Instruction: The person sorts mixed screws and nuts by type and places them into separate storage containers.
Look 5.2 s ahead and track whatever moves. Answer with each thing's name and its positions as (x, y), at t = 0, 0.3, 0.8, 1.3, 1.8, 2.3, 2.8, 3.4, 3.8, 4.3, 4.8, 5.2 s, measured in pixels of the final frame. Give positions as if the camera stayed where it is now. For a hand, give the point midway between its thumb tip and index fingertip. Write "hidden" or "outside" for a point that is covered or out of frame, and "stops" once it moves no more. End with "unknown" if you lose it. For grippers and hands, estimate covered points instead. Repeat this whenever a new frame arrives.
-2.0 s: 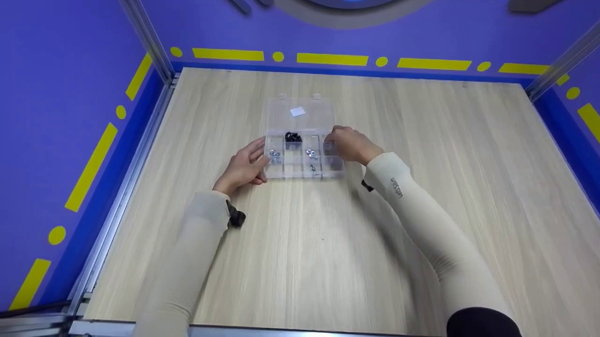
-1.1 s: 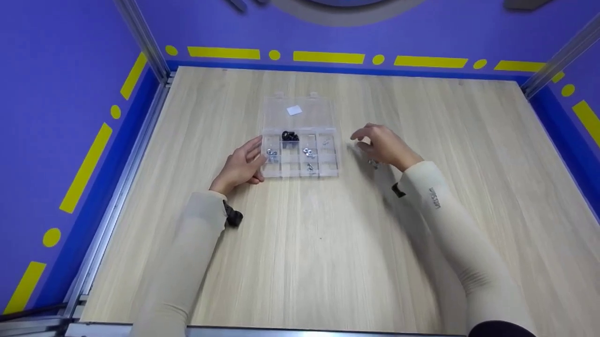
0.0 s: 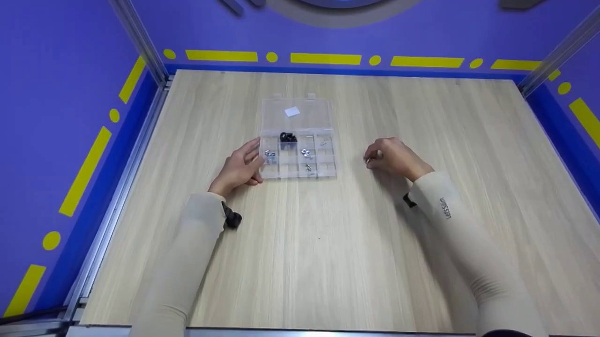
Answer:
small silver screw: (367, 164) (365, 162) (363, 150) (341, 139) (322, 133) (320, 134) (320, 138) (321, 142) hidden hidden hidden hidden
right hand: (369, 166) (369, 165) (366, 156) (346, 143) (327, 138) (324, 139) (327, 140) (327, 146) (325, 148) (326, 149) (327, 148) (336, 139)

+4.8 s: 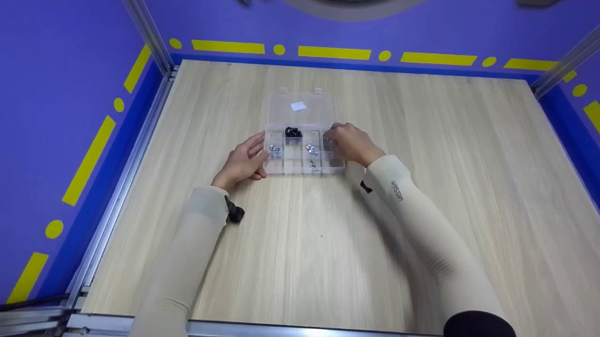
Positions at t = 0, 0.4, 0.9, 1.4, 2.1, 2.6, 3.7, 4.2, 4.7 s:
small silver screw: hidden hidden hidden (387, 155) (394, 151) (393, 150) (344, 119) (332, 124) (326, 127)
right hand: (333, 145) (342, 136) (374, 140) (391, 159) (398, 160) (397, 158) (349, 123) (337, 128) (334, 133)

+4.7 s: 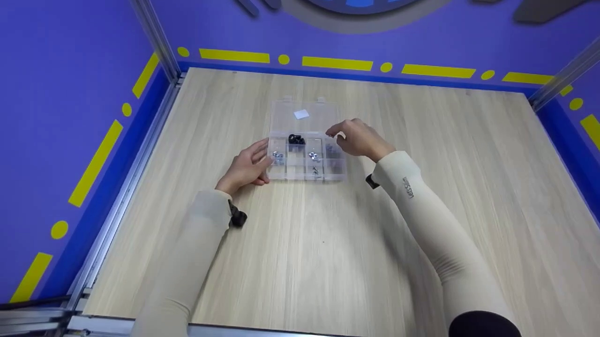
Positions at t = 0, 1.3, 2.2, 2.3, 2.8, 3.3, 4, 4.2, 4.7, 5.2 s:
small silver screw: (382, 168) (382, 168) (382, 168) (382, 168) (382, 167) (383, 166) (394, 168) (394, 168) (389, 155) (362, 138)
right hand: (336, 141) (336, 154) (345, 145) (348, 144) (372, 159) (387, 171) (397, 172) (398, 172) (392, 160) (365, 144)

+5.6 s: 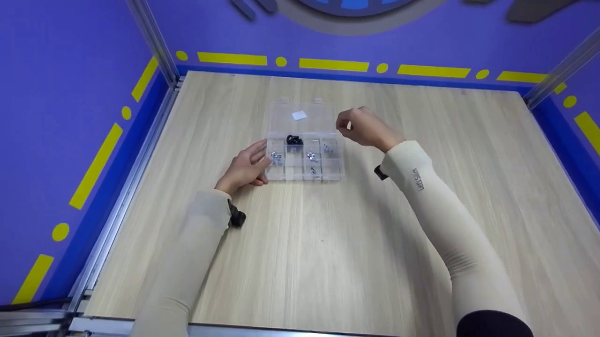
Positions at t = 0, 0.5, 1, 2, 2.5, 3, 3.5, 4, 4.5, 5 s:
small silver screw: (338, 128) (328, 128) (326, 132) (327, 145) hidden hidden hidden hidden hidden hidden
right hand: (343, 135) (332, 132) (330, 138) (332, 152) (332, 148) (350, 145) (371, 161) (382, 175) stops

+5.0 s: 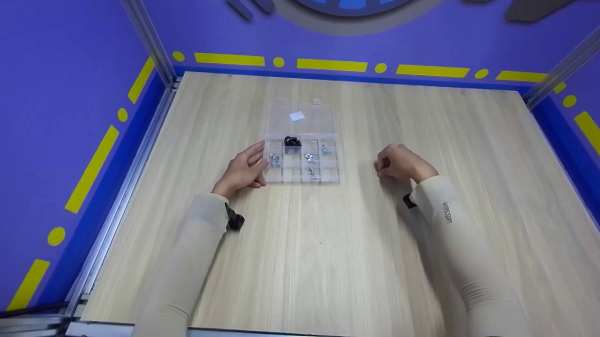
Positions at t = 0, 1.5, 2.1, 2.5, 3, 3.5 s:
small silver screw: (378, 172) (328, 135) (324, 137) (325, 143) hidden hidden
right hand: (382, 177) (333, 140) (331, 142) (333, 149) (330, 152) (328, 154)

